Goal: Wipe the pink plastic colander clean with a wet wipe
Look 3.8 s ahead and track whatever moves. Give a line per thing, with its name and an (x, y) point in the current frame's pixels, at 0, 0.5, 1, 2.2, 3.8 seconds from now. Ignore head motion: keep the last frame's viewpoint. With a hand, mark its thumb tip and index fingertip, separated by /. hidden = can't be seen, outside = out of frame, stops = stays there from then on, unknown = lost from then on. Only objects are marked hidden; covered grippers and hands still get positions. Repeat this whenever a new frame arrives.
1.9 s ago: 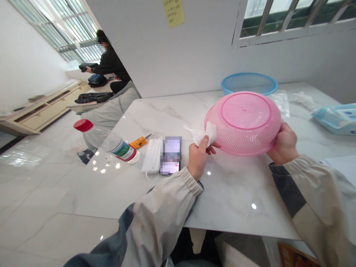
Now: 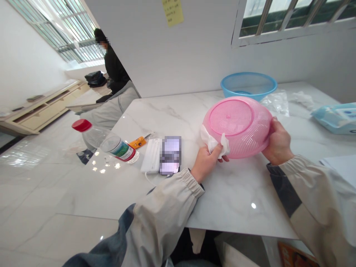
pink plastic colander: (238, 127) (237, 128) (232, 133) (231, 139) (241, 125)
white wet wipe: (214, 142) (201, 138) (199, 138) (198, 139) (210, 149)
left hand: (225, 142)/(226, 159) (206, 136)/(206, 141) (202, 134)/(204, 133) (198, 132)/(204, 132) (211, 133)/(205, 150)
right hand: (274, 117)/(264, 113) (273, 117)/(265, 116) (264, 118)/(259, 118) (260, 120)/(255, 122) (278, 118)/(272, 119)

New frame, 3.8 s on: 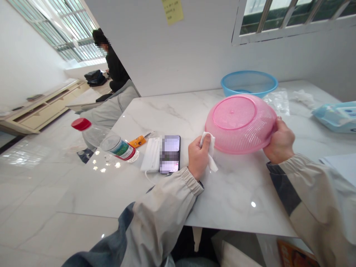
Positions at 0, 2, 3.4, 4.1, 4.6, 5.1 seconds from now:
pink plastic colander: (241, 124) (232, 134) (237, 129) stops
white wet wipe: (210, 148) hidden (204, 134) (202, 135) (207, 144) (209, 145)
right hand: (277, 117)/(272, 118) (265, 118)/(258, 117) (272, 118)/(266, 118) (273, 117)/(267, 117) (274, 117)/(269, 117) (274, 117)/(270, 118)

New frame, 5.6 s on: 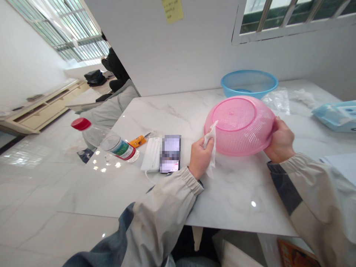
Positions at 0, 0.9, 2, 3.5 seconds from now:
left hand: (213, 138)/(217, 141) (219, 143)/(222, 144) (216, 141)/(215, 132) (213, 137)/(212, 140)

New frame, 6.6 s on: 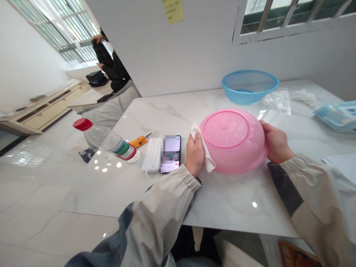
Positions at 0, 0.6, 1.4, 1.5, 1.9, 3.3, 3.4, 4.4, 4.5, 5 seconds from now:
pink plastic colander: (234, 141) (234, 138) (233, 136) (233, 135) (232, 135) (229, 136) (228, 136) (224, 138) (223, 137) (218, 136)
white wet wipe: hidden (206, 149) (208, 147) (209, 147) (208, 148) (205, 133) (204, 133) (212, 129) (215, 131) (215, 132)
right hand: (256, 121)/(255, 123) (261, 120)/(259, 121) (260, 120)/(258, 120) (260, 121)/(258, 120) (260, 121)/(257, 121) (253, 120)/(248, 118) (251, 119)/(246, 118) (248, 121)/(248, 125) (247, 120)/(248, 124) (243, 122)/(235, 122)

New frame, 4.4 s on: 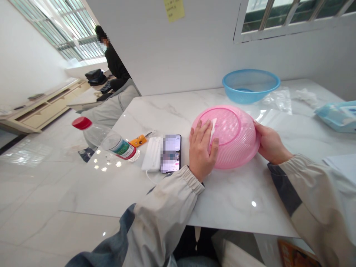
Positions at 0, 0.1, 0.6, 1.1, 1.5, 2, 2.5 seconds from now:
pink plastic colander: (225, 137) (224, 136) (219, 135) (217, 134) (227, 139) (230, 140) (234, 143)
white wet wipe: (213, 128) (217, 130) (217, 131) (218, 131) (222, 136) (224, 135) (226, 138)
left hand: (216, 139)/(215, 122) (219, 141)/(220, 124) (216, 141)/(223, 126) (216, 140)/(223, 126) (219, 142)/(228, 130) (220, 143)/(230, 133) (221, 145)/(231, 137)
right hand: (249, 120)/(250, 124) (249, 119)/(249, 123) (245, 121)/(237, 121) (242, 125)/(240, 116) (256, 117)/(253, 125) (255, 119)/(246, 114) (262, 116)/(258, 120)

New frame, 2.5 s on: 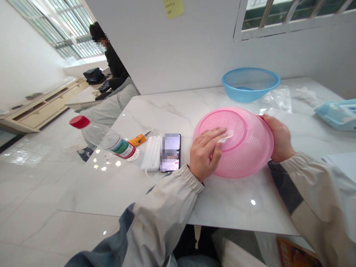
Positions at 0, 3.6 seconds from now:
right hand: (262, 115)/(258, 119) (250, 121)/(248, 117)

